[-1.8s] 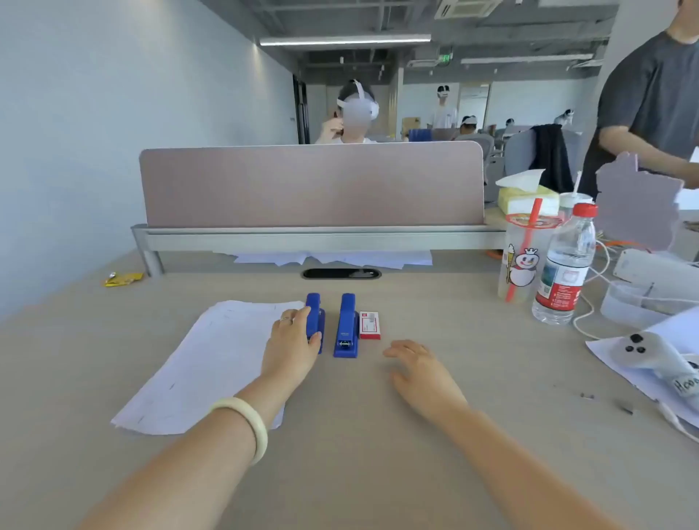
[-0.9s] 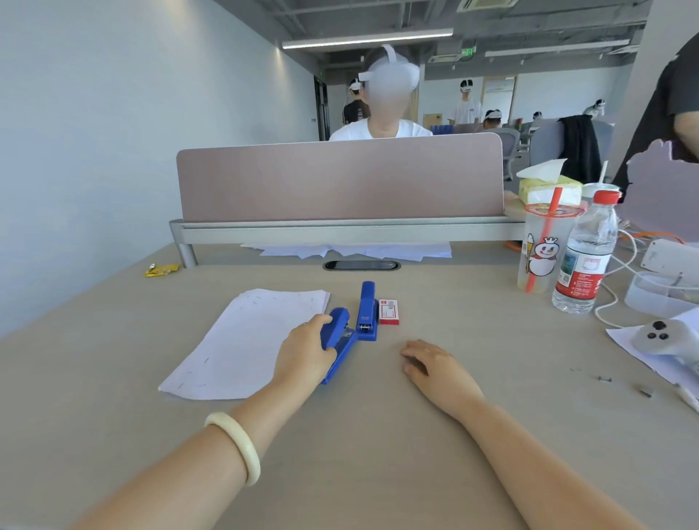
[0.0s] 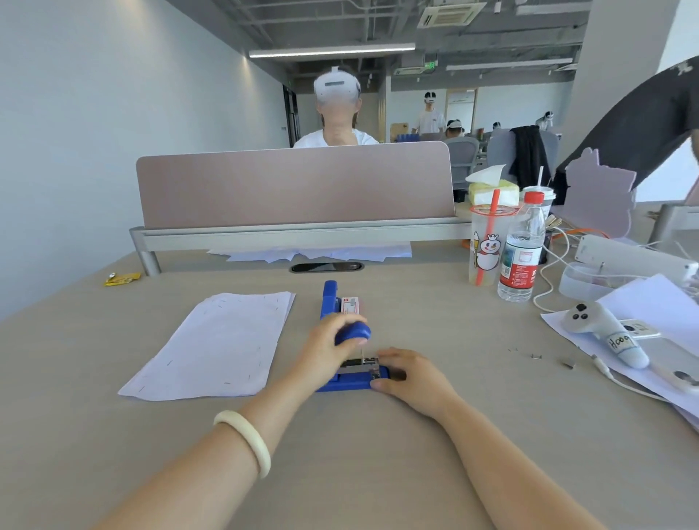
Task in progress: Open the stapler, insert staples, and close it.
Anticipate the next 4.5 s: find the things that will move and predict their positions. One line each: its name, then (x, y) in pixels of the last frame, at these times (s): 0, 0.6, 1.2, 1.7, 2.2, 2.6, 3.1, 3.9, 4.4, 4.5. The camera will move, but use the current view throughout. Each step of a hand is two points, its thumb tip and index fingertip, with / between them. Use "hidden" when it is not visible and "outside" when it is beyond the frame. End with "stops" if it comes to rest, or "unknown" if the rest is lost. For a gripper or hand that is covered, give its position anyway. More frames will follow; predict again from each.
blue stapler: (353, 366) (325, 371) (330, 374) stops
red and white staple box: (349, 306) (349, 306) (349, 306) (360, 315) (373, 336) stops
left hand: (363, 338)/(368, 322) (256, 372)/(260, 363) (306, 330)/(307, 324) (326, 306)/(333, 300) (350, 330)/(353, 318) (366, 341)/(366, 325) (352, 342)/(356, 332) (352, 336)/(355, 330) (355, 333)/(355, 329) (353, 330)/(354, 328)
right hand: (371, 382)/(369, 363) (374, 378)/(374, 361) (380, 322)/(378, 311) (350, 328)/(363, 321) (378, 348)/(374, 323) (378, 347)/(377, 329) stops

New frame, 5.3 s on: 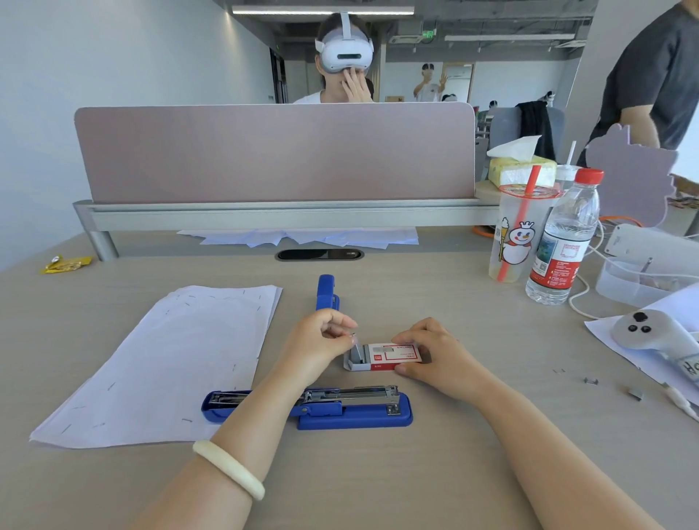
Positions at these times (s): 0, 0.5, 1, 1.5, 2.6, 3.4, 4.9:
blue stapler: (328, 408) (328, 408) (328, 408) (336, 413) (349, 411) (343, 412) (352, 399)
strip of staples: (355, 348) (368, 330) (369, 339) (369, 387) (365, 392) (354, 399) hidden
left hand: (355, 334)/(359, 323) (361, 320)/(368, 304) (367, 338)/(371, 329) (366, 387)/(368, 375) (358, 413)/(357, 384) (351, 416)/(345, 387) (363, 360)/(379, 338)
right hand: (391, 367)/(387, 343) (367, 345)/(376, 337) (378, 344)/(375, 339) (381, 408)/(386, 393) (381, 411)/(378, 386) (374, 420)/(360, 395) (388, 425)/(397, 399)

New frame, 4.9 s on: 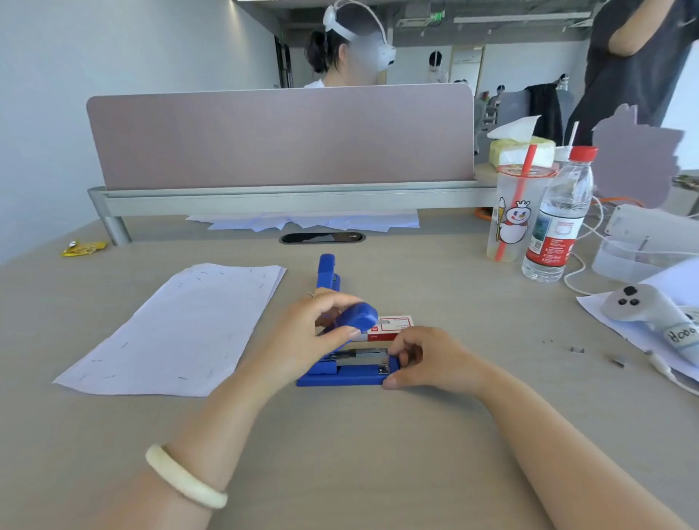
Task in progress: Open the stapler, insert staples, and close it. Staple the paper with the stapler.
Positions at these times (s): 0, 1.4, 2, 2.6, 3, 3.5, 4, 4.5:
blue stapler: (347, 361) (338, 363) (338, 363) (338, 363) (365, 360) (366, 354) (357, 370) (349, 380)
white paper sheets: (186, 329) (172, 327) (172, 285) (345, 213) (440, 288) (432, 321) (430, 334) (429, 336)
left hand: (358, 325)/(372, 304) (161, 385)/(163, 357) (90, 332)/(125, 296) (310, 279)/(317, 264) (361, 352)/(360, 343) (382, 360)/(369, 343) (395, 295)/(391, 278) (401, 312)/(387, 282)
right hand: (382, 386)/(391, 363) (192, 370)/(195, 349) (199, 308)/(207, 278) (368, 254)/(374, 249) (445, 305)/(449, 306) (438, 329)/(434, 324) (434, 344)/(429, 340) (451, 309)/(442, 320)

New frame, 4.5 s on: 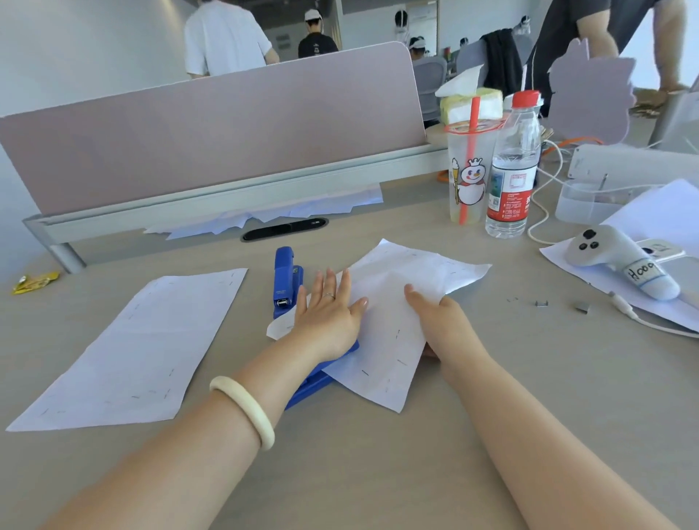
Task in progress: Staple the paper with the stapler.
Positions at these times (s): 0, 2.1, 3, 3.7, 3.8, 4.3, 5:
blue stapler: (319, 374) (382, 301) hidden (383, 263) stops
white paper sheets: (388, 317) (392, 251) (298, 286) (346, 337) (350, 360) (337, 370) (268, 268)
left hand: (360, 296)/(345, 267) (344, 276)/(347, 280) (280, 336)/(314, 321) (301, 349)/(309, 352) (300, 349)/(313, 347) (291, 351)/(311, 345) (257, 302)/(249, 285)
right hand: (408, 286)/(401, 298) (447, 221)/(425, 226) (338, 391)/(302, 309) (331, 313)/(346, 330) (326, 312)/(341, 327) (319, 316)/(329, 328) (304, 108)/(304, 123)

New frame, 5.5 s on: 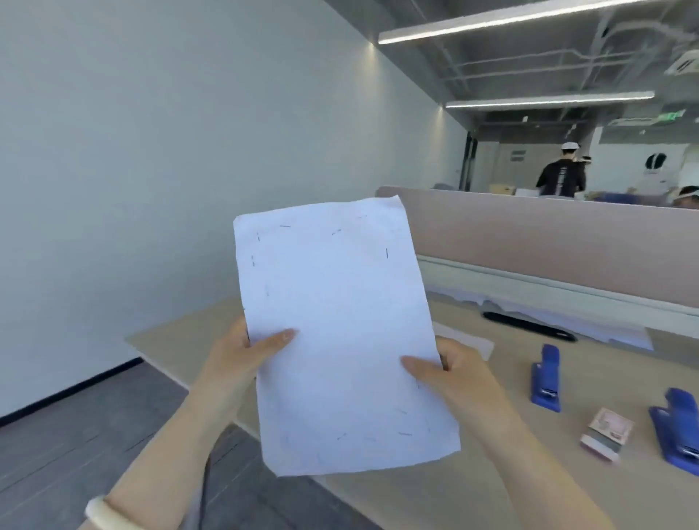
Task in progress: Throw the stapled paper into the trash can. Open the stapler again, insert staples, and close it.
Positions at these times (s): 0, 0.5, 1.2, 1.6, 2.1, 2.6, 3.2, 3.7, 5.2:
blue stapler: (546, 377) (546, 377) (546, 377) (546, 377) (546, 377) (546, 377) (546, 377) (548, 372) (591, 474)
white paper sheets: (341, 337) outside outside outside outside hidden hidden hidden hidden
left hand: (300, 333)/(298, 306) outside outside outside outside/(70, 529) (263, 365)/(276, 357) (556, 405)/(566, 397) (555, 391)/(559, 366) (619, 437)/(626, 417)
right hand: (405, 362)/(407, 369) outside outside outside outside (316, 391)/(300, 390) (613, 448)/(598, 441) (624, 446)/(610, 440) (645, 523)/(662, 505)

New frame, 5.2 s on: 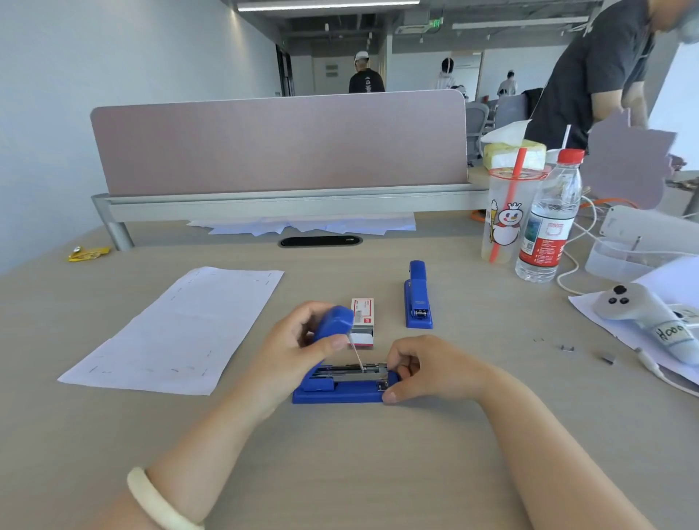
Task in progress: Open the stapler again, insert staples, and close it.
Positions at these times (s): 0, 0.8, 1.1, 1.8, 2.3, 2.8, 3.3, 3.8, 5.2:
blue stapler: (341, 375) (330, 395) (334, 397) (334, 397) (334, 397) (334, 397) (334, 397) (334, 397) (343, 396)
strip of staples: hidden hidden hidden hidden hidden (350, 338) (355, 334) (360, 327) hidden
left hand: (347, 334)/(347, 314) (253, 405)/(268, 381) (320, 333)/(329, 327) (354, 351)/(360, 351) (353, 353)/(359, 351) (345, 338)/(345, 343) (362, 341)/(357, 331) (354, 329)/(353, 324) (344, 407)/(342, 378)
right hand: (381, 397)/(391, 375) (391, 344)/(392, 354) (380, 321)/(371, 320) (361, 333)/(358, 334) (353, 336)/(353, 328) (350, 334)/(355, 329) (355, 331)/(357, 326) (370, 331)/(371, 319) (357, 423)/(335, 385)

